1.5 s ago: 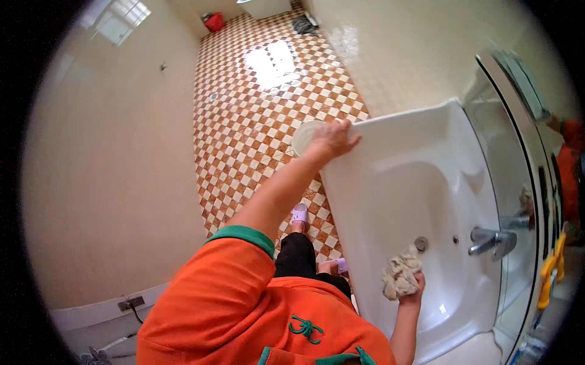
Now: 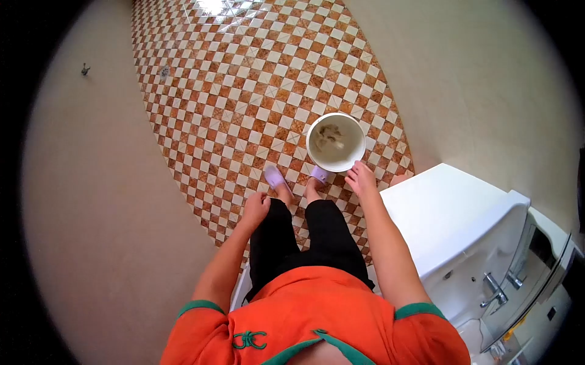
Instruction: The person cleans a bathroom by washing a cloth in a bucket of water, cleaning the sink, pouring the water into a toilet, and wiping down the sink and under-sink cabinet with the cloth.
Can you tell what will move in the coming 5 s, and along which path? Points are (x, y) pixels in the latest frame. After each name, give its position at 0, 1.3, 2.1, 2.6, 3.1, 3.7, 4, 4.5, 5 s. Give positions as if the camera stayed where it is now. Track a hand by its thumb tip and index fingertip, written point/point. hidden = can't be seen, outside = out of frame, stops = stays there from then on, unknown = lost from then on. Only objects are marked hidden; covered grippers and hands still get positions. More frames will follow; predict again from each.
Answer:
off-white cleaning cloth: (329, 138) (162, 131) (111, 141) (102, 84) (111, 64) stops
white plastic bucket: (335, 142) (191, 126) (131, 146) (120, 87) (130, 60) stops
left hand: (269, 199)/(265, 194) (177, 154)/(176, 151) (128, 161)/(133, 160) (116, 97)/(120, 99) (125, 71)/(126, 74) (124, 79)/(125, 83) (107, 77)/(109, 73) (118, 69)/(121, 69) (113, 69)/(114, 68)
right hand: (356, 162)/(354, 161) (317, 149)/(315, 153) outside (80, 55)/(81, 56) (80, 60)/(81, 64) (105, 63)/(106, 66) (108, 71)/(108, 73) (114, 64)/(118, 64) (112, 74)/(113, 73)

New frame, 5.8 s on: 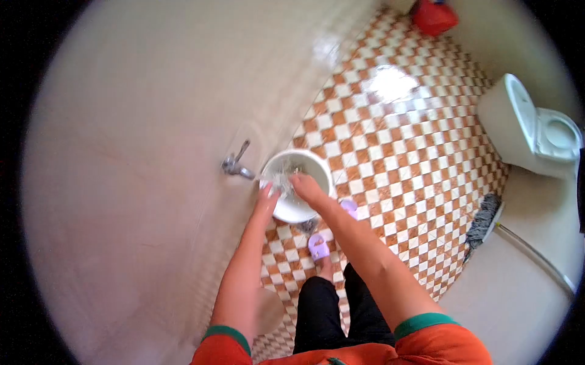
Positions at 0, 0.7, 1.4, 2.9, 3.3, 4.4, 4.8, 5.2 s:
left hand: (277, 192)/(272, 183) (271, 297)/(263, 281) (361, 357)/(359, 351) unknown
right hand: (290, 178)/(291, 183) (419, 351)/(413, 352) outside unknown

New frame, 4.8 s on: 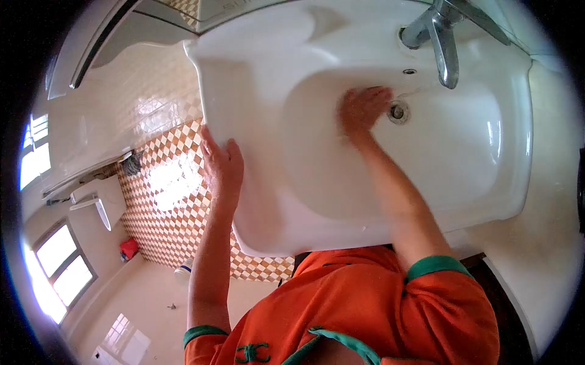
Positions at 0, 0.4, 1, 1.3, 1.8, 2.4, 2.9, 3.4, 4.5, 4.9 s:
right hand: (350, 94)/(377, 86) (374, 184)/(370, 157) (343, 218)/(338, 186) (404, 146)/(410, 121) (481, 130)/(482, 108) (436, 95)/(455, 94) (364, 128)/(364, 103) (368, 71)/(367, 50) (382, 120)/(397, 101) (405, 167)/(404, 140)

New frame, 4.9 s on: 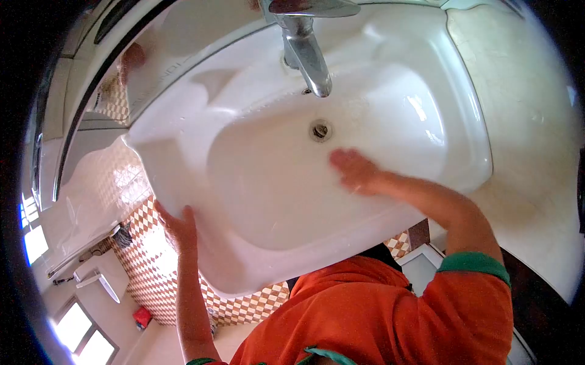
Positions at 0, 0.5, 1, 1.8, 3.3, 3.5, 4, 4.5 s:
right hand: (341, 180)/(334, 155) (286, 196)/(289, 173) (333, 153)/(337, 129) (355, 147)/(364, 123) (373, 91)/(389, 70) (335, 113)/(351, 95) (298, 96)/(308, 68) (233, 102)/(247, 70)

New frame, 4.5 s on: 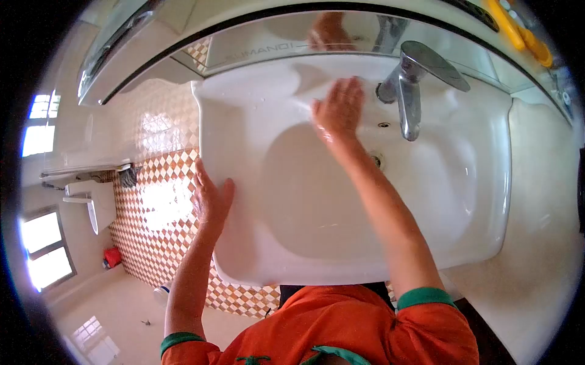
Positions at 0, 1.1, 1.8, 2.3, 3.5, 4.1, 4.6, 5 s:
left hand: (226, 181)/(198, 161) (223, 177)/(199, 162) (220, 174)/(198, 162) (221, 175)/(199, 163) (225, 175)/(201, 161) (225, 174)/(202, 162) (327, 212)/(330, 190) (389, 184)/(386, 165)
right hand: (317, 104)/(342, 83) (248, 123)/(253, 99) (314, 171)/(316, 146) (257, 103)/(245, 78) (373, 164)/(375, 144) (273, 220)/(283, 194) (383, 191)/(389, 172) (442, 171)/(442, 152)

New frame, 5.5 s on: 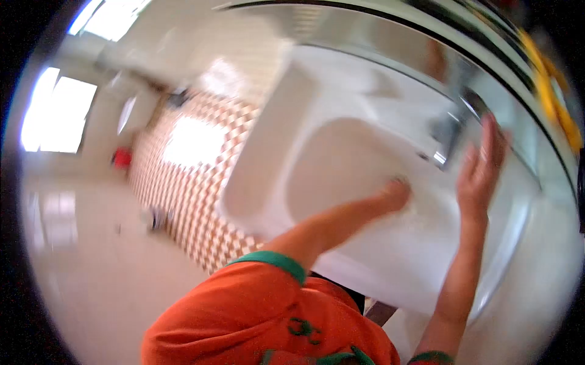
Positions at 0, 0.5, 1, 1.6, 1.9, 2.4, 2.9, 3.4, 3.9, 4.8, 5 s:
broad chrome faucet lever: (478, 107) (468, 128) hidden hidden hidden hidden hidden hidden hidden hidden hidden
left hand: (399, 199)/(400, 192) (327, 221)/(328, 211) (163, 247)/(161, 243) (162, 276)/(165, 278) (150, 254)/(153, 255) (127, 225)/(129, 226) (133, 212)/(135, 214) (160, 213)/(161, 216) (158, 217)/(160, 220) (143, 222)/(145, 222) (139, 227)/(140, 227)
right hand: (475, 147)/(493, 122) (422, 173)/(437, 153) (218, 188)/(221, 181) (171, 150)/(176, 145) (111, 190)/(113, 189) (112, 227)/(111, 226) (114, 223)/(113, 223) (136, 210)/(136, 212) (139, 215)/(140, 216) (147, 219)/(148, 220) (143, 219)/(145, 220)

